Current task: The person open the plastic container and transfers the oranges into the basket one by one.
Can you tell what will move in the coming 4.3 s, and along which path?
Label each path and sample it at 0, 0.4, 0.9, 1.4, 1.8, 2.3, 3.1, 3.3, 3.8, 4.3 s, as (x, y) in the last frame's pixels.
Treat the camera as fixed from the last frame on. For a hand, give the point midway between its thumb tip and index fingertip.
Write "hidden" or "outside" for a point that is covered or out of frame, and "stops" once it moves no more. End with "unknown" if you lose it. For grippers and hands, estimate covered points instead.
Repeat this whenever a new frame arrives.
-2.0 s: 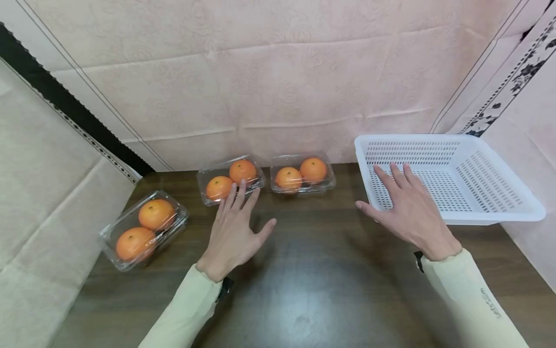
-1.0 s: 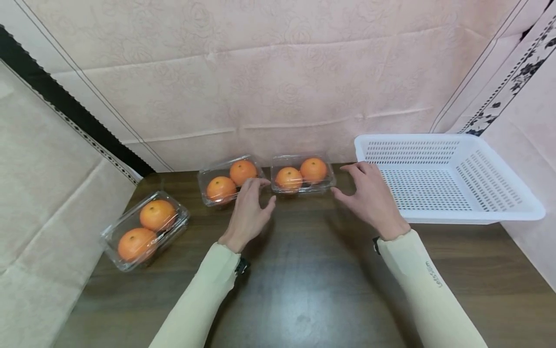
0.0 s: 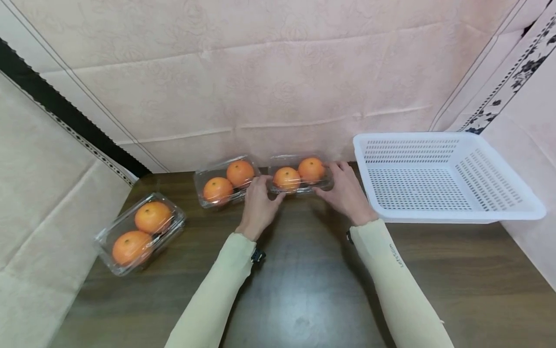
right hand: (317, 178) (314, 177) (316, 178) (317, 178) (319, 177) (318, 175) (318, 175) (318, 174) (323, 167) (331, 158)

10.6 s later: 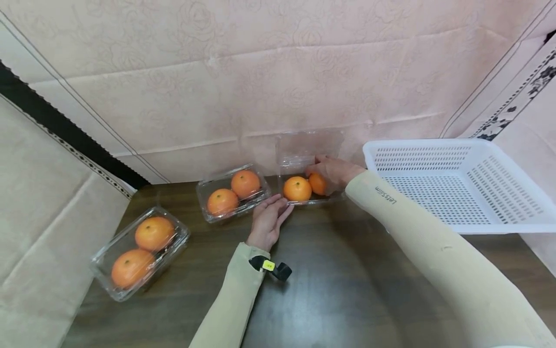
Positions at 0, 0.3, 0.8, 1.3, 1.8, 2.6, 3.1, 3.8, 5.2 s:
orange: (321, 182) (321, 182) (322, 180) (323, 181) (326, 182) (332, 182) (338, 179) (351, 173) (387, 162)
right hand: (313, 186) (316, 185) (316, 184) (318, 184) (321, 185) (327, 186) (333, 185) (346, 178) (381, 167)

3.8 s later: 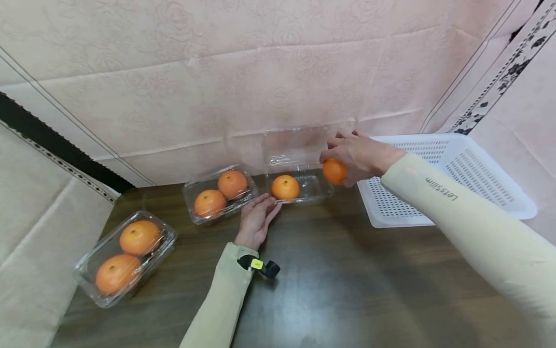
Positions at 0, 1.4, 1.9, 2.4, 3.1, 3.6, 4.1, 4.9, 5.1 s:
orange: (335, 170) (372, 159) (384, 159) (384, 160) (379, 166) (374, 171) (373, 172) (378, 174) (378, 174)
right hand: (331, 175) (364, 163) (374, 164) (376, 166) (374, 172) (369, 177) (367, 178) (369, 174) (369, 170)

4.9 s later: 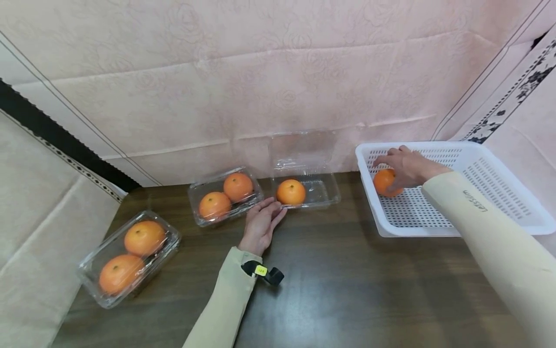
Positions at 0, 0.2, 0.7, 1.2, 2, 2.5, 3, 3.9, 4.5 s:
right hand: (378, 180) (378, 177) (378, 175) (369, 173) (342, 177) (329, 178) (319, 181) (301, 185) (292, 192)

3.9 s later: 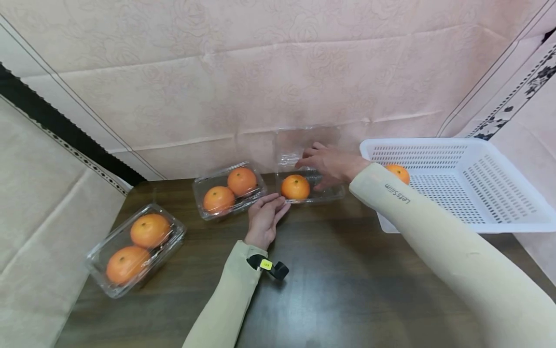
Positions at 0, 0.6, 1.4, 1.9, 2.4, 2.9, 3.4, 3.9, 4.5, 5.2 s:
orange: (295, 188) (295, 188) (294, 188) (294, 189) (300, 187) (313, 185) (322, 183) (332, 177) (349, 177) (369, 172)
right hand: (303, 181) (295, 187) (291, 190) (292, 190) (297, 187) (310, 186) (319, 184) (329, 182) (348, 178) (366, 175)

